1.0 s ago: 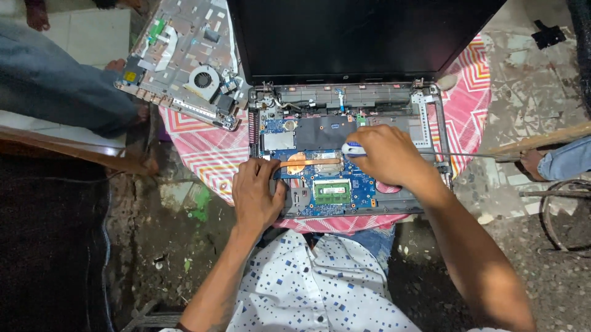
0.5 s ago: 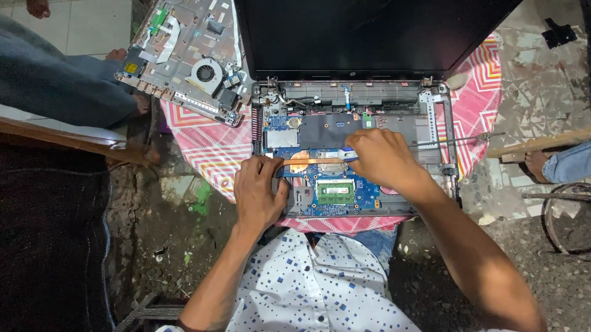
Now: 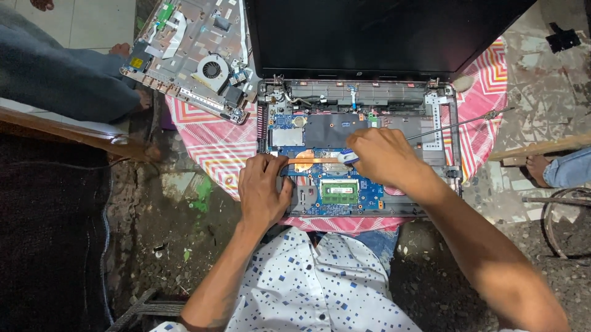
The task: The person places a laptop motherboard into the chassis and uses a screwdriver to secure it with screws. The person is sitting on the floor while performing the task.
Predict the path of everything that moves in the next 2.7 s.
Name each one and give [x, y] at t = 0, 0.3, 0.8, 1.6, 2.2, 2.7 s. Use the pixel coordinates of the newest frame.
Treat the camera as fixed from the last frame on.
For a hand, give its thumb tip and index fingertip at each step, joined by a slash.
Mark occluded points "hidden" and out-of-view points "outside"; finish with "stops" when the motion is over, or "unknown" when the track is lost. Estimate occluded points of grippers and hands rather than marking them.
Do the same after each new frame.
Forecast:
blue and white handled screwdriver: [417, 137] [416, 138] [415, 137] [379, 60] [360, 69] [358, 68]
left hand: [284, 179]/[285, 162] [285, 180]/[285, 163] [285, 180]/[285, 164] [316, 152]/[320, 132] [312, 148]/[317, 134] [311, 148]/[317, 134]
right hand: [365, 160]/[357, 150] [365, 161]/[361, 156] [364, 158]/[353, 149] [378, 40]/outside [358, 43]/outside [346, 41]/outside

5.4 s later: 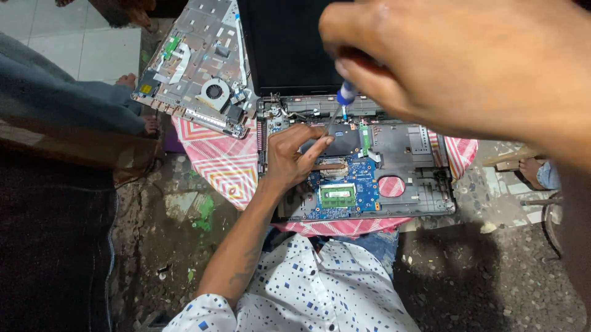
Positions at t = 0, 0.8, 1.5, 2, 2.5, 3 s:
blue and white handled screwdriver: [345, 96] [343, 93] [322, 101] [304, 108] [309, 107] [316, 118]
left hand: [331, 137]/[325, 136] [331, 137]/[323, 140] [306, 154]/[316, 149] [297, 169]/[303, 164] stops
right hand: [362, 85]/[351, 72] [377, 89]/[320, 54] unknown

